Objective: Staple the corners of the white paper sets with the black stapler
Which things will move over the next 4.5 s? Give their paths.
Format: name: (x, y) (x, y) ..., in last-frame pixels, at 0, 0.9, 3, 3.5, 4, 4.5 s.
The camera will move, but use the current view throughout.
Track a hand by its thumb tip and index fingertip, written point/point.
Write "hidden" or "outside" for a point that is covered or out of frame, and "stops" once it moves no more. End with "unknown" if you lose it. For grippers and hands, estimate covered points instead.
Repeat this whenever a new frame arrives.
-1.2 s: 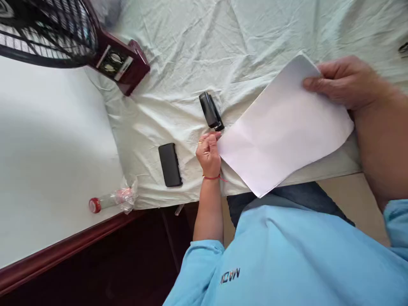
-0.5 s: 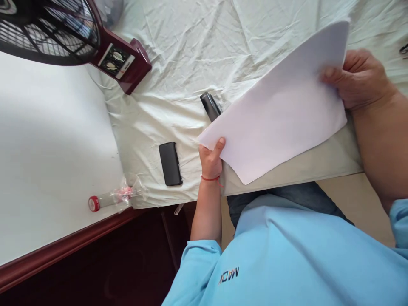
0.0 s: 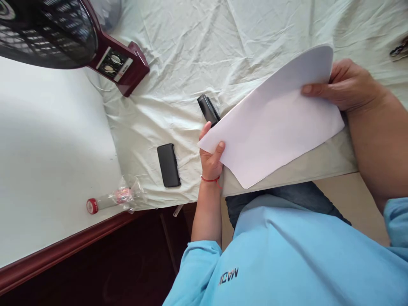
stack of white paper sheets: (277, 122) (283, 125) (286, 117) (278, 100) (272, 102) (270, 88)
left hand: (223, 141)/(210, 123) (219, 143)/(224, 140) (213, 129)/(205, 113) (192, 134)/(213, 136) (208, 129)/(210, 143) (220, 133)/(216, 142)
right hand: (304, 90)/(301, 91) (302, 83)/(296, 85) (313, 69)/(306, 76) (327, 54)/(318, 51) (320, 65)/(313, 51) (324, 56)/(316, 45)

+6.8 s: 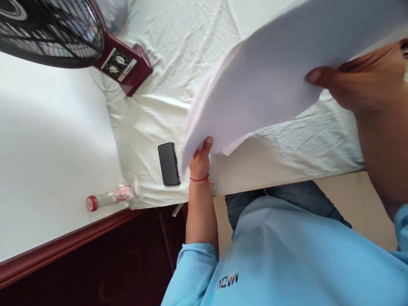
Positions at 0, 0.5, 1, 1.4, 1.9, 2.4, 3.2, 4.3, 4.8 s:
stack of white paper sheets: (268, 78) (270, 100) (275, 105) (282, 129) (278, 129) (278, 122) (277, 117) (280, 122) (282, 127)
left hand: (208, 140)/(204, 133) (212, 142)/(213, 137) (216, 138)/(220, 135) (207, 128)/(214, 124) (222, 130)/(226, 131) (215, 125)/(210, 122) (210, 120)/(208, 110) (213, 124)/(207, 109) (214, 122)/(204, 109)

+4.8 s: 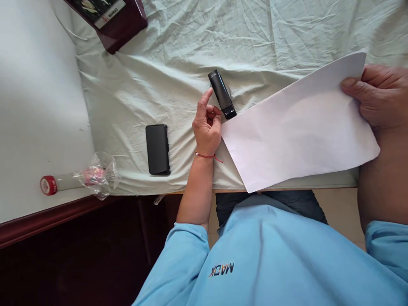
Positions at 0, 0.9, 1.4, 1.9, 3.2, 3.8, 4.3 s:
stack of white paper sheets: (298, 132) (292, 115) (294, 105) (295, 102) (293, 93) (294, 104) (290, 107)
left hand: (222, 112)/(211, 92) (221, 115)/(215, 131) (221, 116)/(216, 130) (220, 114)/(216, 126) (218, 110)/(217, 126) (220, 109)/(211, 130) (218, 109)/(211, 129)
right hand: (343, 83)/(337, 76) (357, 76)/(351, 62) (363, 70)/(359, 55) (360, 72)/(355, 60) (374, 61)/(359, 57) (363, 72)/(355, 61) (361, 79)/(351, 67)

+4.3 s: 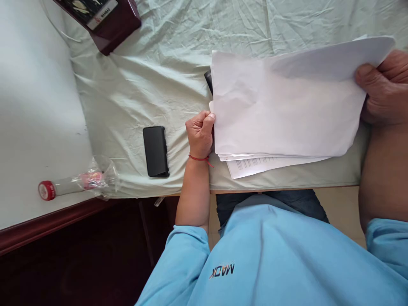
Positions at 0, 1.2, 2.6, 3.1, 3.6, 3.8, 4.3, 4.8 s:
stack of white paper sheets: (288, 105) (292, 122) (294, 104) (291, 93) (289, 75) (288, 108) (298, 130) (301, 121)
left hand: (215, 109)/(209, 130) (215, 109)/(215, 124) (203, 120)/(203, 104) (220, 134)/(212, 116) (221, 126)/(224, 117) (226, 135)/(228, 143) (220, 113)/(218, 125) (219, 116)/(214, 115)
right hand: (360, 75)/(350, 63) (353, 77)/(347, 66) (368, 79)/(366, 75) (361, 98)/(362, 76) unknown

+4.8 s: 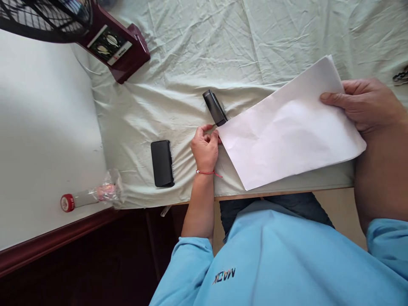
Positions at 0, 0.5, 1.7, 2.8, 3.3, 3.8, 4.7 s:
stack of white paper sheets: (291, 129) (293, 133) (295, 133) (285, 121) (277, 117) (277, 128) (278, 131)
left hand: (217, 129)/(212, 128) (221, 130)/(214, 115) (220, 132)/(213, 116) unknown
right hand: (321, 98)/(316, 96) (321, 99)/(317, 99) (321, 100)/(315, 100) (332, 91)/(325, 83) (334, 97)/(323, 85) (327, 106)/(320, 93) (334, 107)/(327, 104)

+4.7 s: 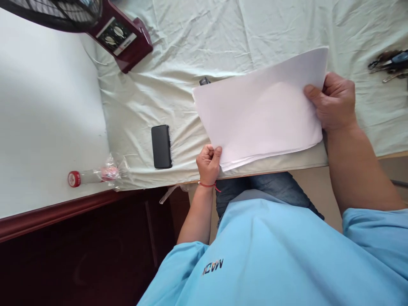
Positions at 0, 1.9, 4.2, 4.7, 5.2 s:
stack of white paper sheets: (263, 112) (263, 103) (265, 89) (266, 97) (263, 100)
left hand: (222, 147)/(218, 154) (207, 142)/(218, 147) unknown
right hand: (308, 88)/(305, 88) (317, 87)/(309, 76) (310, 94)/(312, 83) (309, 101)/(309, 80) (305, 79)/(302, 63)

